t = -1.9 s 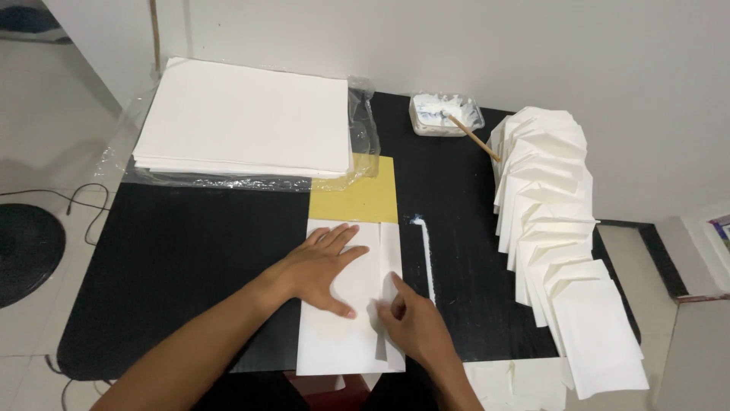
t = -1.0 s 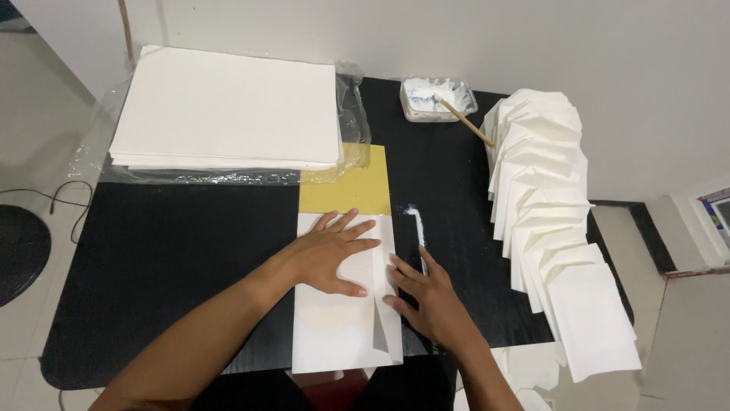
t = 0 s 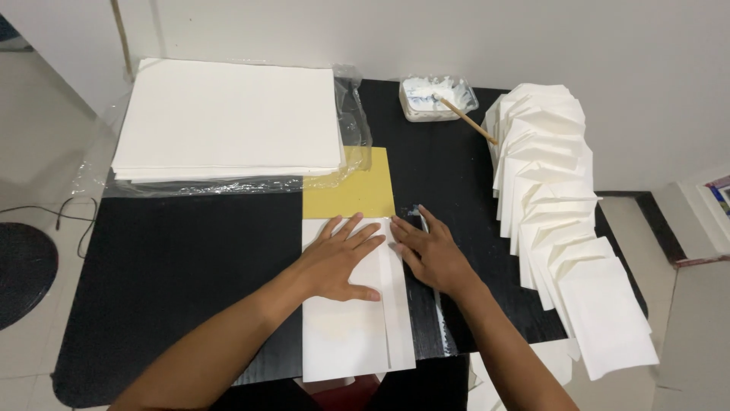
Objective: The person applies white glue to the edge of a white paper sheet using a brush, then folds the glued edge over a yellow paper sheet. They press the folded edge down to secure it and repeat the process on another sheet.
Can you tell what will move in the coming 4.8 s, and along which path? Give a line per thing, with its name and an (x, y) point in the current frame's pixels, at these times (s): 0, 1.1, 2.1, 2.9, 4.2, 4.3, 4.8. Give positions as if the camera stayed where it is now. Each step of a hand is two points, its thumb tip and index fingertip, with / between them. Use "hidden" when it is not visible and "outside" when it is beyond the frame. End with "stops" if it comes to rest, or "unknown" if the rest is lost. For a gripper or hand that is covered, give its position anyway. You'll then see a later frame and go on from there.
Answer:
wooden glue brush: (468, 119) (468, 119) (468, 119) (468, 119) (502, 94) (519, 95) (569, 117)
folded white paper sheet: (355, 297) (357, 297) (350, 299) (366, 296) (373, 264) (374, 265) (370, 282)
left hand: (386, 300)/(381, 241) (374, 277)/(373, 222) (374, 292)/(375, 224) (386, 301)/(393, 239) (384, 292)/(409, 243) stops
right hand: (398, 253)/(390, 229) (389, 367)/(399, 304) (393, 307)/(401, 261) (462, 253)/(495, 232) (515, 93)/(508, 96) (537, 90)/(529, 95) (632, 105)/(598, 112)

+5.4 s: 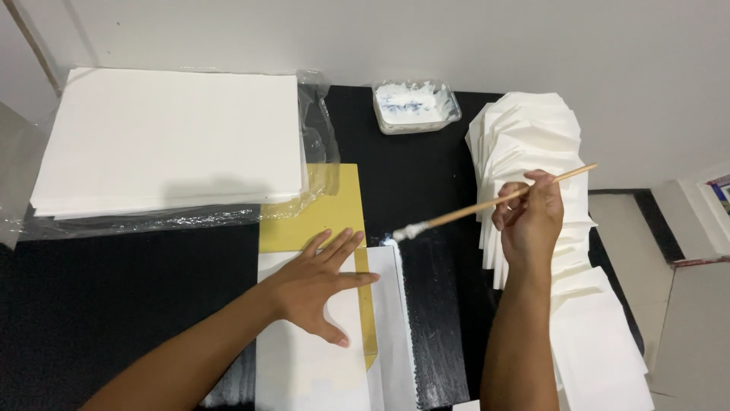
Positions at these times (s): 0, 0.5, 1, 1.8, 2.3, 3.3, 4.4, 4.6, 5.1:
wooden glue brush: (496, 201) (499, 201) (469, 200) (487, 201) (469, 202) (485, 201) (470, 200) (480, 195) (482, 204)
right hand: (547, 174)/(527, 178) (524, 182)/(505, 191) (480, 186)/(470, 193) (507, 188)/(490, 193) (484, 187)/(470, 194) (505, 189)/(489, 194) (482, 187)/(469, 195) (490, 186)/(478, 190) (481, 196)/(480, 201)

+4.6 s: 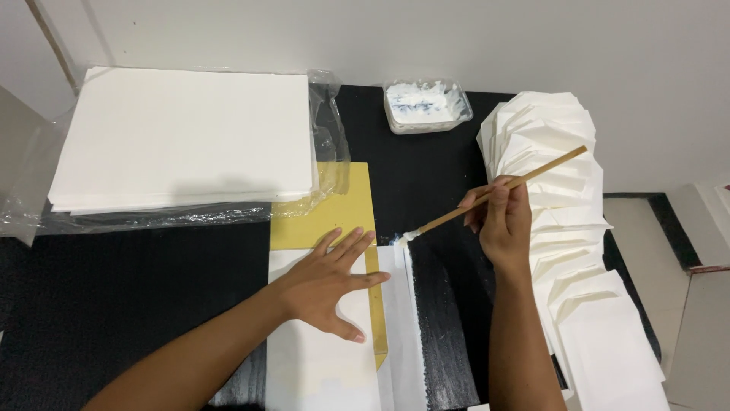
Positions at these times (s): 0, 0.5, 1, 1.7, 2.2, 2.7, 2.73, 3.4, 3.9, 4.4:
wooden glue brush: (494, 193) (496, 202) (486, 210) (482, 210) (492, 206) (492, 207) (487, 208) (470, 213) (535, 212) (495, 320)
left hand: (365, 340)/(390, 277) (365, 341)/(390, 276) (364, 340)/(389, 276) (364, 340)/(389, 276) (364, 341)/(390, 273) (365, 342)/(383, 257) (365, 343)/(382, 255) (364, 341)/(388, 271) (365, 351)/(385, 279) (361, 354)/(381, 284)
right hand: (504, 184)/(491, 188) (494, 194)/(493, 199) (480, 204)/(478, 212) (476, 202)/(475, 209) (486, 199)/(485, 206) (484, 200)/(484, 207) (479, 200)/(479, 208) (464, 205)/(464, 212) (540, 198)/(532, 201) (473, 310)/(468, 306)

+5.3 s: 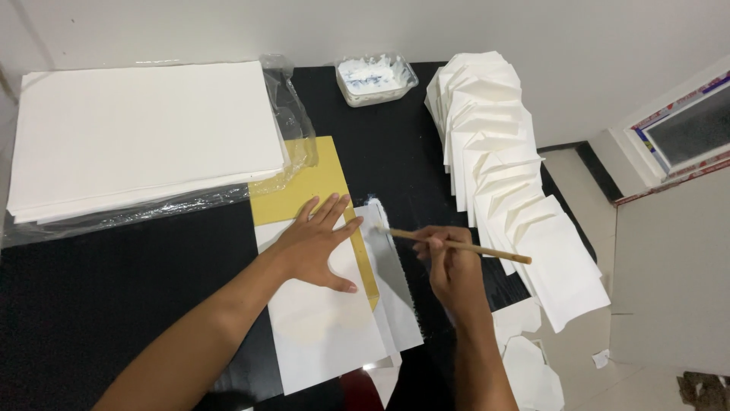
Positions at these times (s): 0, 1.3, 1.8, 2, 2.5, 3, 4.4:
wooden glue brush: (453, 244) (490, 239) (456, 239) (454, 242) (481, 258) (472, 271) (474, 262)
right hand: (433, 235)/(432, 240) (459, 237)/(461, 231) (427, 227)/(431, 225) (425, 235)/(429, 232) (446, 259)/(450, 251) (441, 246)/(439, 240) (432, 262)/(432, 264)

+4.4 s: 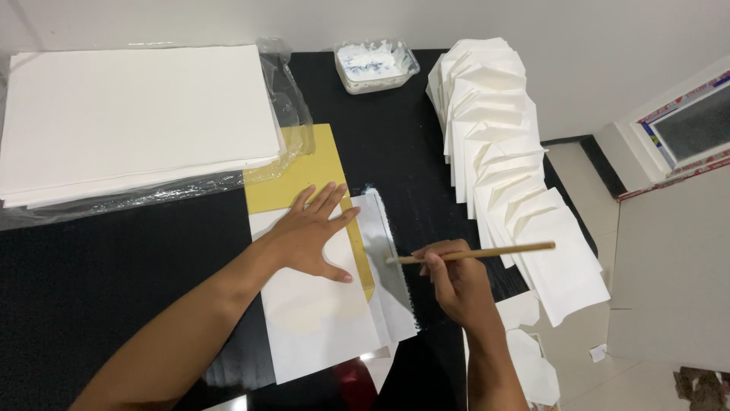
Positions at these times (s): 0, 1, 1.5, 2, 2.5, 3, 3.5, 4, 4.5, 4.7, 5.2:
wooden glue brush: (471, 253) (479, 278) (514, 278) (487, 278) (483, 260) (511, 269) (485, 292) (490, 295) (505, 324) (488, 311) (515, 313)
right hand: (428, 252)/(428, 254) (422, 263)/(430, 265) (459, 265)/(460, 261) (436, 263)/(440, 262) (443, 272)/(440, 273) (454, 267)/(454, 260) (434, 278)/(442, 277) (441, 299)/(447, 297) (438, 286)/(450, 292) (432, 284)/(439, 284) (452, 307)/(458, 299)

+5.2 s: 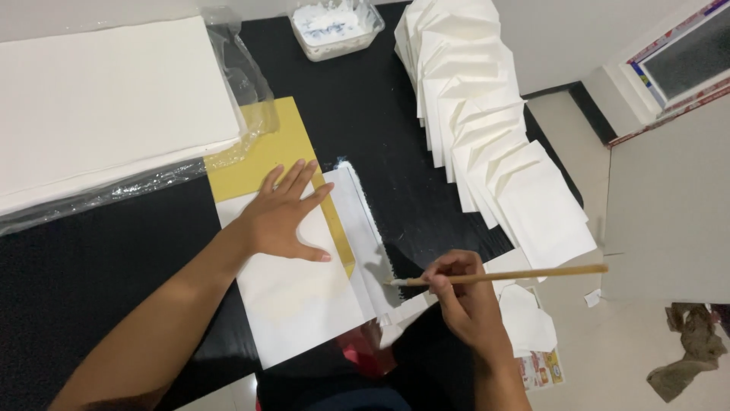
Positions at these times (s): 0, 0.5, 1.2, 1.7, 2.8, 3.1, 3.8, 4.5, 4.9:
wooden glue brush: (498, 275) (513, 292) (476, 260) (509, 298) (487, 278) (523, 290) (516, 280) (500, 271) (482, 282)
right hand: (435, 276)/(441, 267) (439, 272)/(436, 270) (421, 280)/(415, 284) (425, 274)/(433, 261) (422, 296)/(419, 304) (428, 287)/(421, 290) (425, 292)/(425, 291) (426, 302)/(423, 304) (408, 290)/(409, 294)

